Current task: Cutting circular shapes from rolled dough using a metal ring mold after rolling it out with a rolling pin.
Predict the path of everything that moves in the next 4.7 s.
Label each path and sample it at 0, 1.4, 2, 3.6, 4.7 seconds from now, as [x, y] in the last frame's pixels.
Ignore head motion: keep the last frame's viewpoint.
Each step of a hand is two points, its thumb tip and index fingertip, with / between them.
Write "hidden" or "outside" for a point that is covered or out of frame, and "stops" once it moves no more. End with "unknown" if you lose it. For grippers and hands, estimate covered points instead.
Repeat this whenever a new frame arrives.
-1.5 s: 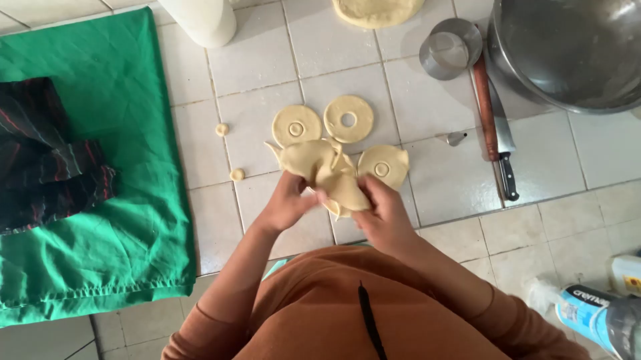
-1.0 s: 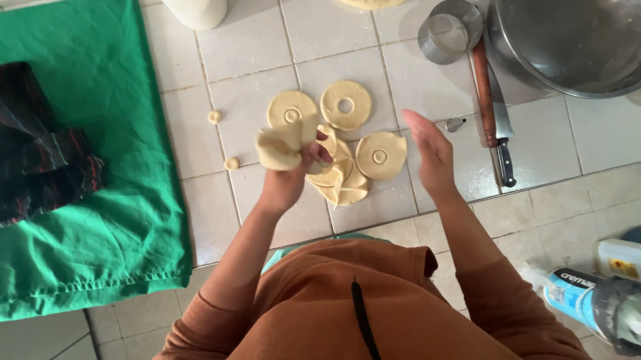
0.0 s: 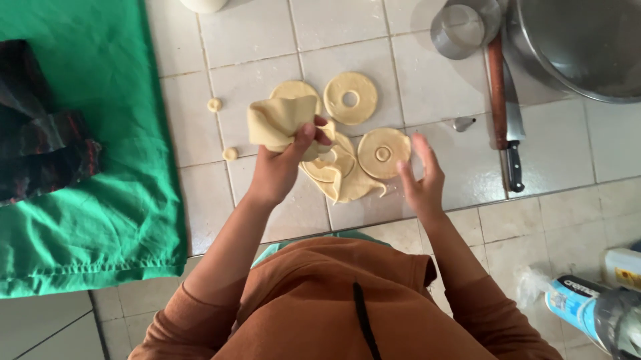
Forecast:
bunch of dough scraps: [287, 128] [226, 206] [255, 199] outside [295, 10]
left hand: [309, 122]/[320, 120] [235, 230]/[236, 209] [264, 215]/[263, 205] outside [332, 144]/[329, 133]
right hand: [405, 159]/[423, 134] [357, 205]/[359, 186] [352, 197]/[352, 195] [394, 16]/outside [358, 106]/[356, 77]

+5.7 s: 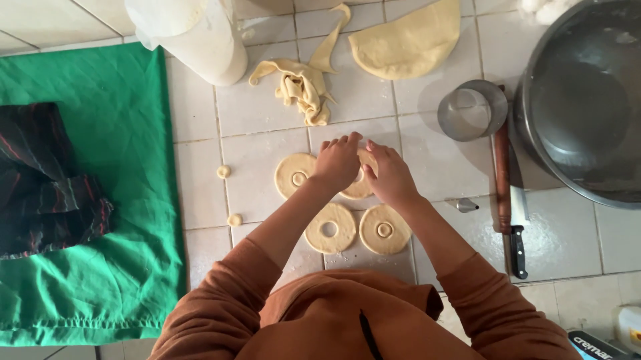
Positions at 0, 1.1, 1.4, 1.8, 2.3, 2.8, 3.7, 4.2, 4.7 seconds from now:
black-handled kitchen knife: [518, 212] [533, 258] [462, 210] [389, 152] [379, 156] [387, 173] [392, 183] [395, 178] [410, 165]
left hand: [355, 159]/[358, 138] [363, 177]/[364, 154] [361, 201]/[361, 170] [364, 215]/[362, 175] [360, 216]/[361, 175] [360, 215]/[360, 174] [359, 217]/[360, 176] [351, 175]/[346, 147] [364, 175]/[370, 135]
right hand: [365, 167]/[369, 142] [525, 280]/[535, 280] [456, 251]/[465, 238] [399, 172]/[400, 154] [394, 176]/[393, 157] [403, 193]/[402, 175] [407, 198]/[403, 181] [409, 190]/[406, 176] [424, 185]/[426, 171]

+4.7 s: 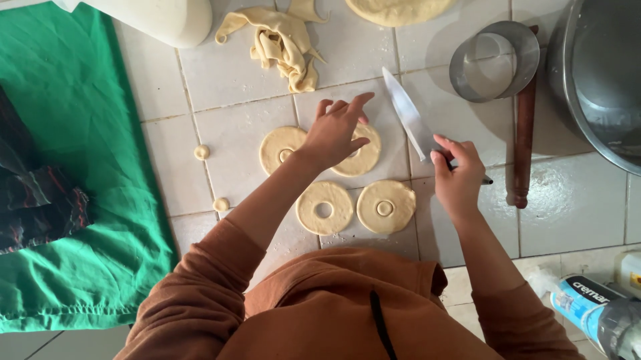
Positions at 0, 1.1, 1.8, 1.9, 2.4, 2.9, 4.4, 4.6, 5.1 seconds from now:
dough ring: [356, 150] [350, 153] [353, 154] [353, 153] [350, 156] [352, 159] [215, 283] [95, 348] outside
dark striped cloth: [32, 188] [32, 188] [32, 188] [32, 188] [32, 188] [32, 188] [32, 188] [32, 188] [77, 184]
left hand: [364, 144]/[370, 97] [346, 138]/[344, 129] [354, 140]/[356, 126] [352, 145]/[359, 124] [343, 150]/[343, 116] [348, 150]/[337, 140] [207, 277]/[215, 250] [87, 346]/[108, 296] outside/[27, 353]
right hand: [434, 153]/[437, 137] [365, 150]/[371, 135] [359, 147]/[365, 129] [357, 144]/[362, 125] [351, 146]/[355, 134] [357, 153]/[360, 141] [224, 249]/[223, 246] [179, 241]/[185, 235] [81, 223]/[15, 196]

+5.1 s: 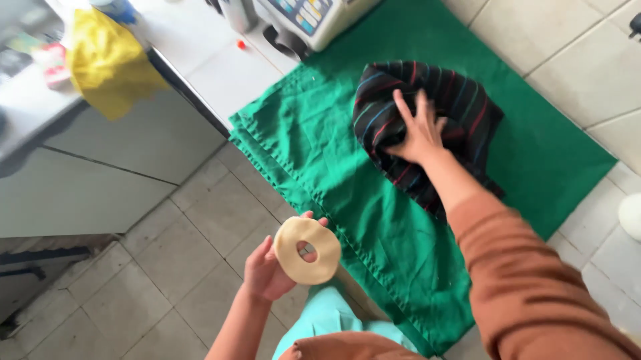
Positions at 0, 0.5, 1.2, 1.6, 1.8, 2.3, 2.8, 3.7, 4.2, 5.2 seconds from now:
dough ring: [306, 251] [320, 200] [542, 108] [619, 162] [618, 149] [635, 156] outside outside stops
dark striped cloth: [426, 130] [482, 348] [469, 244] stops
left hand: [266, 235]/[310, 214] [268, 186]/[317, 176] [485, 68]/[534, 67] [583, 129]/[620, 140] [569, 111]/[602, 128] [632, 150]/outside [620, 129]/[628, 118] [548, 286]/[562, 268] outside outside
right hand: [387, 149]/[400, 89] outside [534, 167]/[504, 153] [626, 162]/[550, 152] outside [638, 160]/[627, 156] outside [568, 349]/[589, 354] outside outside

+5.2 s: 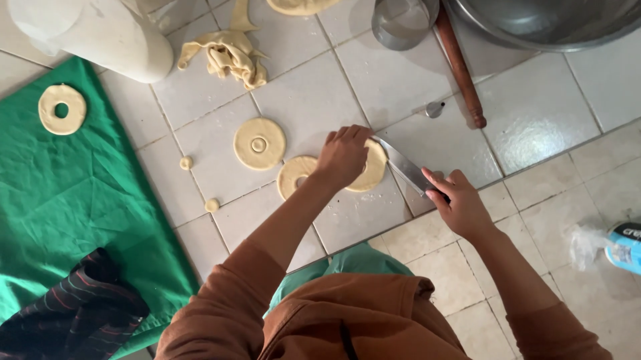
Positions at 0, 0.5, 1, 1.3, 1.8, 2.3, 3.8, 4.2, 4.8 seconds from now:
black-handled kitchen knife: [413, 175] [413, 188] [402, 187] [400, 192] [424, 170] [414, 148] stops
dough ring: [367, 166] [367, 166] [367, 166] [360, 167] [359, 171] [362, 172] [299, 193] [157, 205] [107, 186]
left hand: [366, 152]/[373, 133] [350, 149]/[355, 130] [356, 179]/[353, 164] [360, 168]/[346, 126] [364, 164]/[379, 123] [367, 161]/[377, 137] [292, 195]/[307, 176] [150, 196]/[158, 192] [98, 182]/[95, 178]
right hand: [430, 193]/[425, 170] [421, 207]/[419, 183] [415, 208]/[414, 186] [412, 215]/[410, 193] [435, 193]/[436, 178] [368, 164]/[374, 148] [326, 185]/[313, 177] [177, 186]/[178, 183] [134, 169]/[136, 159]

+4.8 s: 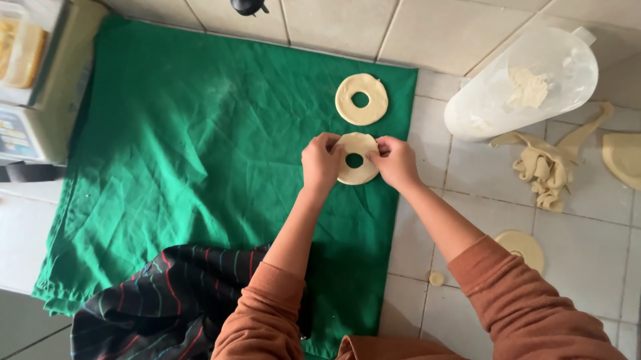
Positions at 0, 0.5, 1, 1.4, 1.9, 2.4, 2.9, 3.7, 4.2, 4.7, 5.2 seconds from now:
black-handled kitchen knife: outside outside outside outside [578, 242] [586, 241] [569, 239] [615, 256] outside stops
dough ring: [355, 159] [356, 167] [374, 165] stops
dough ring: [519, 254] [519, 254] [519, 254] [519, 254] [519, 254] [519, 254] [519, 254] [526, 256] [534, 261] [565, 287] [514, 286]
left hand: [342, 146]/[339, 139] [365, 178]/[353, 142] [418, 209]/[403, 173] [525, 259]/[522, 229] [515, 244]/[514, 223] [518, 232]/[522, 219] [506, 226]/[511, 214] [518, 246]/[517, 232] [536, 254]/[537, 236] [553, 289]/[552, 281] [506, 287]/[503, 267]
right hand: [367, 153]/[372, 144] [412, 199]/[420, 185] [620, 332]/outside outside [582, 250]/[577, 234] [589, 241]/[580, 232] [567, 238]/[556, 228] [616, 260]/[610, 245] [528, 252]/[529, 243] [581, 297]/[582, 288] [531, 279]/[509, 261]

